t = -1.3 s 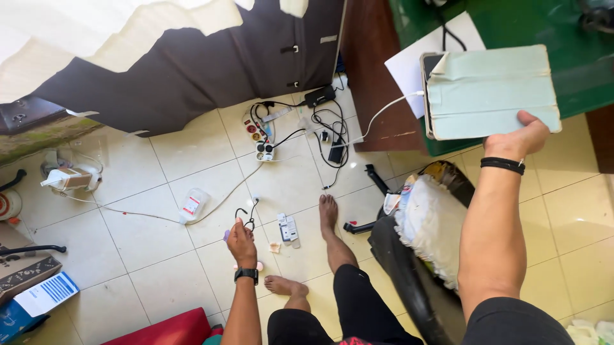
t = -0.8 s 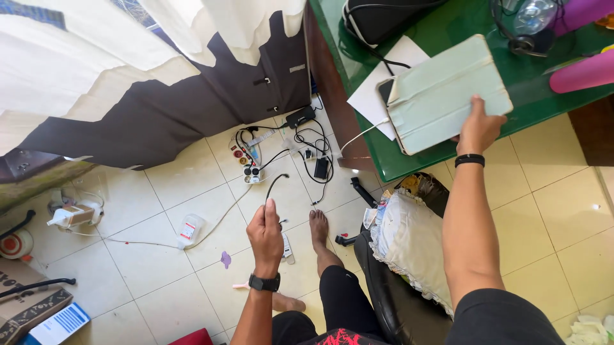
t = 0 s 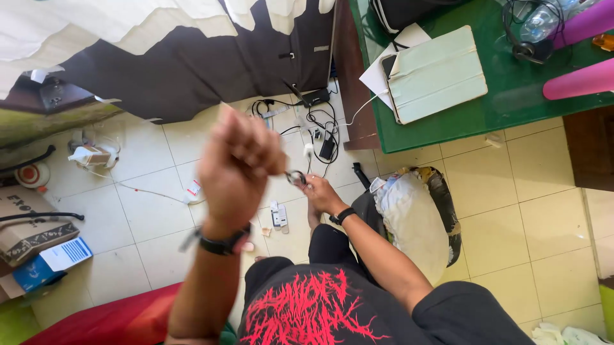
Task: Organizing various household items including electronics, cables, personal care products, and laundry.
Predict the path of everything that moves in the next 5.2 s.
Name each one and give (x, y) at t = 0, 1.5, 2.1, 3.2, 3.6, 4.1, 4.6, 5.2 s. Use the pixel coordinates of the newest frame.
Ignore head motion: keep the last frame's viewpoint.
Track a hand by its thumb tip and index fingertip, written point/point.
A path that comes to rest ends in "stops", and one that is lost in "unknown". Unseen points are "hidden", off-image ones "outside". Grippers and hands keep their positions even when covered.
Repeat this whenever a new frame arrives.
pink hairbrush: (248, 246) (248, 246) (248, 246) (244, 232) (217, 234) (221, 212) (213, 266) (150, 277)
flattened white and blue carton: (278, 217) (278, 217) (278, 217) (274, 198) (272, 215) (267, 231) (254, 238) (173, 267)
purple wrapper: (221, 215) (221, 215) (221, 215) (221, 215) (221, 215) (222, 212) (210, 257) (136, 262)
small beige paper scrap: (266, 231) (266, 231) (266, 231) (266, 231) (266, 231) (259, 223) (241, 227) (143, 250)

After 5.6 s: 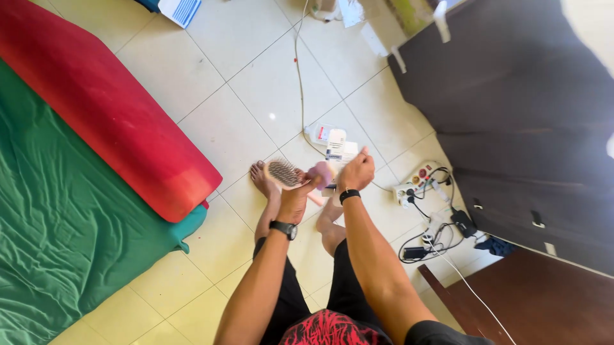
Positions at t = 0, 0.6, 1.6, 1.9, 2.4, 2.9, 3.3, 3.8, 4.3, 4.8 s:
pink hairbrush: (286, 176) (249, 156) outside outside hidden hidden hidden outside outside outside
flattened white and blue carton: (339, 157) (273, 142) (43, 54) outside hidden hidden hidden outside outside outside
purple wrapper: (322, 173) (267, 141) outside outside hidden hidden hidden hidden outside outside
clear plastic bottle with red label: (326, 135) (320, 129) outside outside hidden hidden hidden hidden hidden hidden
left hand: (317, 180)/(309, 179) (268, 152)/(263, 152) (65, 79)/(67, 89) outside outside outside outside outside outside outside
right hand: (368, 147)/(354, 161) (324, 140)/(329, 107) outside outside outside outside outside outside outside outside

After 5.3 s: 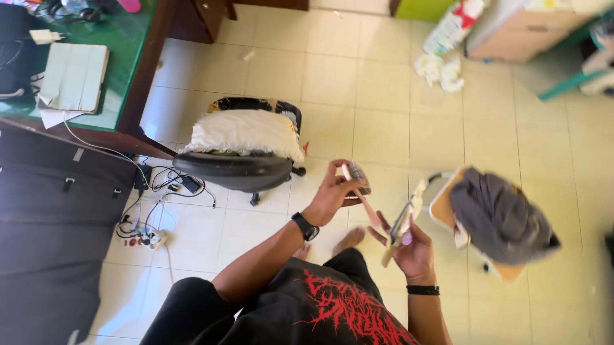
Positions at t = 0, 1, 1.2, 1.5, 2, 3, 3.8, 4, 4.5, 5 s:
pink hairbrush: (357, 186) (282, 15) (241, 14) (197, 1) outside outside hidden hidden hidden hidden
flattened white and blue carton: (406, 220) outside outside outside outside outside outside outside outside outside
purple wrapper: (407, 236) outside outside outside outside outside outside outside outside outside
left hand: (361, 183)/(351, 164) (294, 15)/(274, 24) (253, 13)/(237, 29) outside/(197, 15) outside outside outside outside outside outside
right hand: (415, 218)/(410, 210) outside outside outside outside outside outside outside outside outside

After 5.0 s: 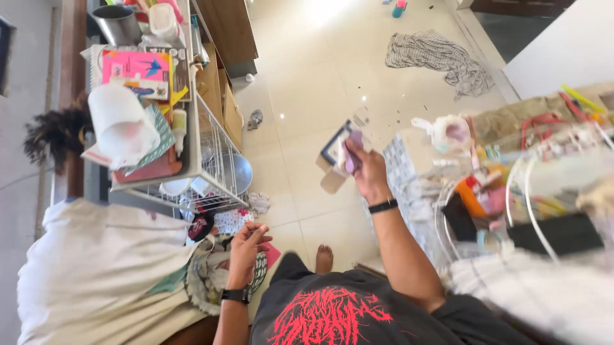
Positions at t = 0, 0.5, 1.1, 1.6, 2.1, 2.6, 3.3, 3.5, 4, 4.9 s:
flattened white and blue carton: (342, 153) (370, 51) outside outside outside outside outside outside hidden hidden
purple wrapper: (352, 151) (373, 54) outside outside outside outside outside outside hidden hidden
left hand: (262, 228)/(263, 227) (275, 61)/(275, 66) outside outside outside outside outside outside outside outside
right hand: (353, 144)/(351, 143) (372, 42)/(371, 43) outside outside outside outside outside outside outside outside

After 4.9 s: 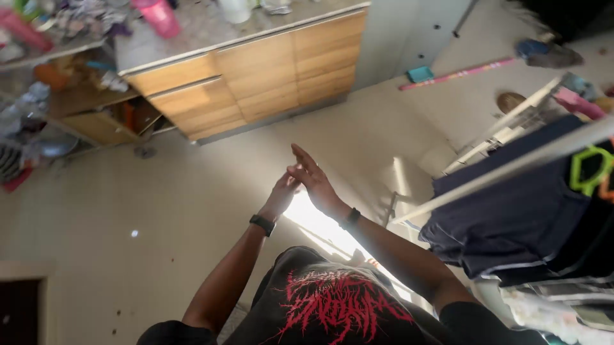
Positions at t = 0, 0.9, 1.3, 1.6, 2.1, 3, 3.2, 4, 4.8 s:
left hand: (301, 177)/(303, 163) (11, 160)/(17, 151) outside outside outside outside outside outside outside
right hand: (295, 172)/(295, 149) (83, 97)/(70, 72) outside outside outside outside outside outside outside

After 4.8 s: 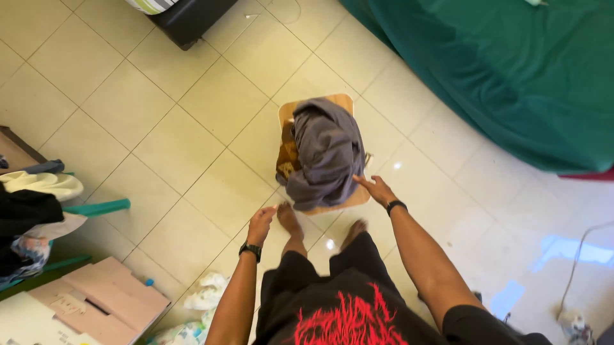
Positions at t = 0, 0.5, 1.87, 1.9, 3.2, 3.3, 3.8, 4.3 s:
wooden lap table piled with grey and brown laundry: (321, 153) (321, 156) (337, 152) (342, 150) (564, 46) (581, 47) (553, 73) (498, 155)
left hand: (275, 206)/(275, 207) (298, 157)/(276, 159) (308, 147)/(298, 149) (311, 143)/(303, 144) outside outside (580, 21)/(574, 23) (564, 124)/(559, 124)
right hand: (355, 177)/(373, 176) (347, 146)/(363, 132) (363, 146)/(378, 130) (369, 144)/(392, 126) outside/(609, 37) outside outside (530, 138)/(507, 163)

